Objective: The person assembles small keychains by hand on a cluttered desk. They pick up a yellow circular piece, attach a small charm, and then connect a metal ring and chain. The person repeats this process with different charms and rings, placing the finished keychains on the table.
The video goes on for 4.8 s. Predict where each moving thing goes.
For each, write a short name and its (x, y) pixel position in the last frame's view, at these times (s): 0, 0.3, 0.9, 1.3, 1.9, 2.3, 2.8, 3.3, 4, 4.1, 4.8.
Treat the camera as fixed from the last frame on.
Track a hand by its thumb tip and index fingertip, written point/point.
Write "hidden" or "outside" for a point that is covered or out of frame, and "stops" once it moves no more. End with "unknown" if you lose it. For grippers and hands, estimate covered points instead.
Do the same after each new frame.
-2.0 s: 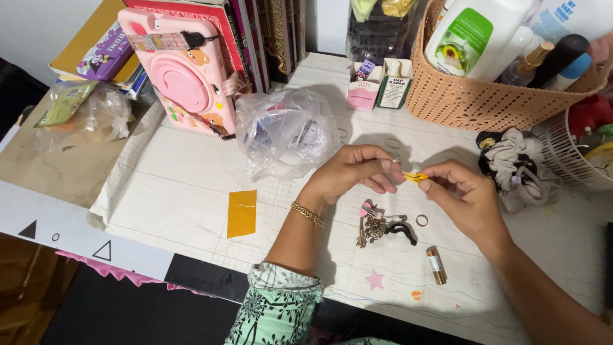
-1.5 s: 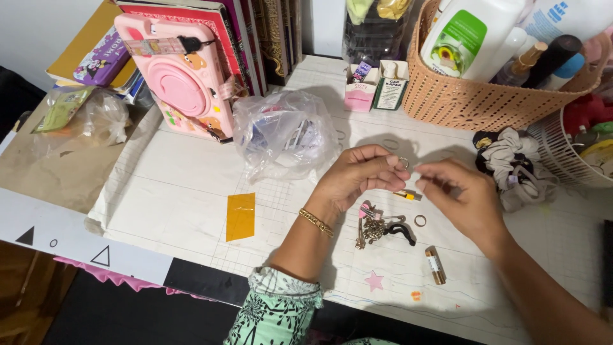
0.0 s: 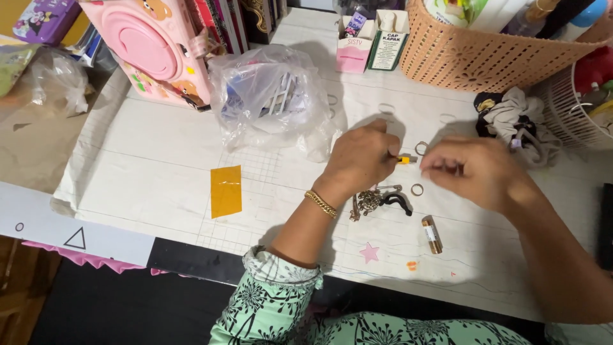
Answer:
metal ring: (417, 190) (420, 189) hidden hidden hidden hidden (428, 179) stops
rhinestone brooch with orange gem: (369, 199) (369, 199) (369, 199) (369, 199) (380, 194) (407, 168) (409, 150) (411, 153) (408, 148) (407, 150) (413, 149)
black curved hair clip: (397, 199) (397, 199) (397, 199) (413, 183) (420, 200) stops
safety pin: (390, 188) (390, 188) (390, 188) (391, 184) (405, 181) (414, 179) (420, 181) stops
left hand: (393, 158)/(392, 161) (387, 159)/(388, 156) (374, 144)/(367, 144) (368, 150)/(363, 149) (370, 146)/(364, 137) (393, 149)/(392, 156) (402, 159)/(407, 147) (400, 155)/(403, 152) (402, 153)/(413, 136) (402, 151)/(414, 130) (404, 152)/(414, 138)
right hand: (427, 177)/(422, 173) (423, 186)/(423, 188) (415, 182)/(404, 176) (406, 191)/(397, 185) (389, 196)/(384, 191) (420, 165)/(412, 159) (419, 163)/(420, 153) (430, 147)/(415, 156) (418, 154)/(416, 146) (415, 156)/(417, 146) (416, 156)/(420, 141)

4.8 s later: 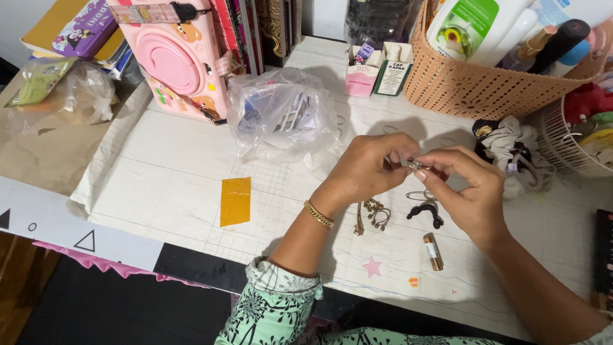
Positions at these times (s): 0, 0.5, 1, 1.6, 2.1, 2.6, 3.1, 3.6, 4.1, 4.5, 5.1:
rhinestone brooch with orange gem: (415, 165) (414, 167) (407, 159) (381, 133) (375, 128) (370, 127) (372, 129) (374, 128) (386, 138) (391, 166) (359, 143)
pink candy hair clip: (355, 194) (355, 194) (355, 194) (355, 194) (355, 194) (350, 188) (368, 188) (373, 189) (402, 153) (396, 150) (361, 127)
wire brooch with beads: (379, 219) (379, 219) (379, 219) (381, 221) (405, 210) stops
left hand: (405, 169)/(416, 155) (414, 172)/(419, 168) (408, 164)/(411, 155) (389, 138)/(379, 133) (382, 130)/(377, 122) (381, 130)/(377, 114) (378, 128)/(372, 120) (377, 127)/(375, 119) (389, 139)/(392, 129) (401, 149)/(415, 141) (372, 116)/(373, 111)
right hand: (418, 172)/(421, 158) (417, 171)/(428, 164) (420, 171)/(423, 160) (387, 225)/(373, 215) (413, 207)/(407, 196) (373, 186)/(371, 178) (391, 183)/(372, 170) (393, 184)/(378, 172) (419, 146)/(417, 133) (416, 143)/(424, 125) (378, 205)/(368, 192)

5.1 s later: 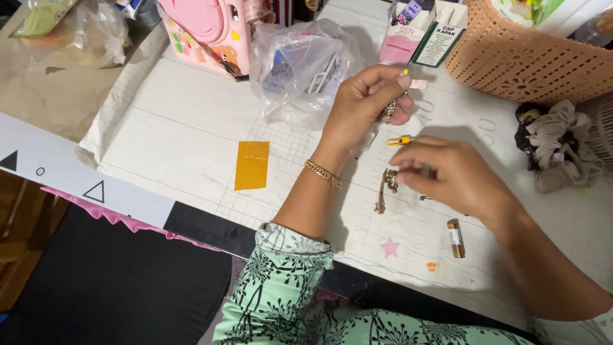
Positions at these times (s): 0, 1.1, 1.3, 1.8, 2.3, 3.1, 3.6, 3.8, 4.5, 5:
long metal hair clip: (381, 196) (381, 186) (397, 177) (413, 147) (423, 126) (428, 123) (442, 4) outside (413, 2) hidden
bronze charm cluster: (392, 179) hidden hidden hidden (435, 150) hidden hidden hidden hidden hidden
right hand: (398, 181)/(390, 166) (392, 202)/(397, 193) (399, 183)/(395, 181) (420, 148)/(407, 127) (432, 131)/(416, 110) (428, 132)/(429, 124) (435, 11)/(447, 5) outside (433, 2)/(403, 9) outside/(398, 11)

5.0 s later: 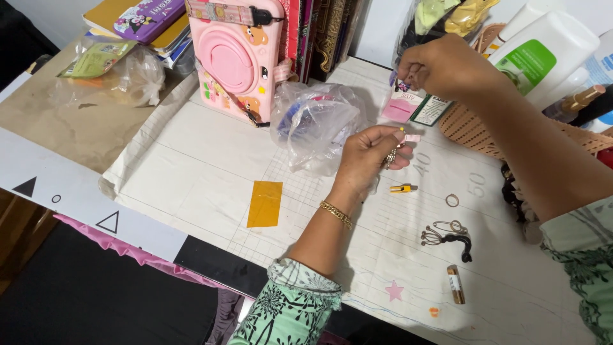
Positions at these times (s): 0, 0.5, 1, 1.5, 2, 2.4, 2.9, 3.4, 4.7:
rhinestone brooch with orange gem: (391, 155) (392, 153) (395, 153) (406, 130) (399, 124) (399, 122) (396, 123) (403, 130) hidden
pink candy hair clip: (408, 136) (408, 133) (405, 131) (416, 105) (409, 113) (425, 90) (420, 98) (420, 116) (434, 155)
left hand: (402, 135)/(405, 136) (402, 132)/(405, 130) (399, 134)/(389, 121) (398, 133)/(409, 122) (405, 130)/(406, 132) (400, 127)/(405, 126) (400, 125)/(402, 131) (401, 124)/(403, 136) (425, 159)/(426, 156)
right hand: (434, 76)/(402, 81) (409, 84)/(399, 91) (404, 142)/(395, 125) (416, 117)/(412, 96) (408, 126)/(398, 104) (424, 87)/(412, 89) (414, 99)/(406, 93) (427, 119)/(419, 103) (445, 162)/(444, 138)

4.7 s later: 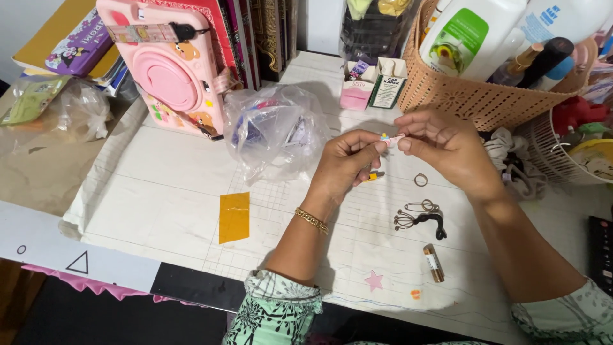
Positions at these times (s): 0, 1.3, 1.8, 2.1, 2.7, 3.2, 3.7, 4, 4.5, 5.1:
pink candy hair clip: (391, 140) hidden hidden hidden (383, 153) (405, 168) (410, 172) (410, 171) (409, 167) (408, 162)
small pink cardboard box: (356, 90) (356, 90) (356, 90) (355, 93) (382, 143) (393, 157) (396, 160) (400, 159) (400, 156) (397, 151)
left hand: (383, 146)/(384, 141) (371, 149)/(374, 141) (366, 147)/(370, 140) (362, 142)/(363, 130) (375, 158)/(371, 122) (374, 172)/(391, 132) (374, 170)/(398, 135) (372, 169)/(398, 133) (376, 168)/(399, 133) (380, 166)/(388, 131)
right hand: (402, 145)/(398, 121) (400, 64)/(391, 76) (382, 71)/(379, 81) (373, 87)/(375, 82) (400, 154)/(401, 147) (441, 150)/(434, 137) (437, 143)/(433, 139) (442, 140)/(436, 137) (442, 183)/(401, 167) (439, 164)/(415, 155)

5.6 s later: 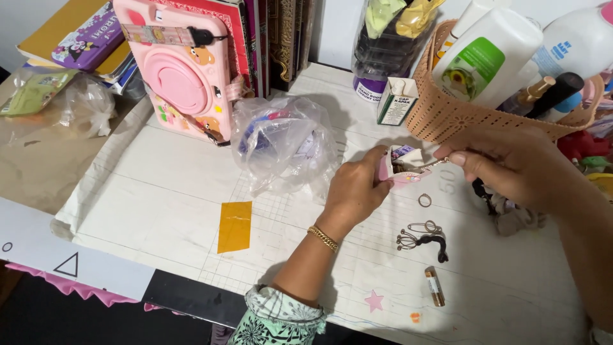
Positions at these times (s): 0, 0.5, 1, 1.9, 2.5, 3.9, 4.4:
long metal hair clip: (433, 164) (419, 170) (413, 169) (410, 166) (414, 169) (417, 162) (417, 175)
left hand: (388, 184)/(385, 147) (390, 185)/(385, 146) (392, 185)/(384, 150) (402, 173)/(408, 171) (401, 178)/(411, 169) (397, 177)/(395, 180) (398, 192)/(399, 144)
right hand: (465, 155)/(439, 153) (443, 164)/(422, 162) (430, 161)/(411, 160) (438, 152)/(420, 154) (431, 160)/(421, 153) (408, 167)/(397, 157) (427, 183)/(416, 168)

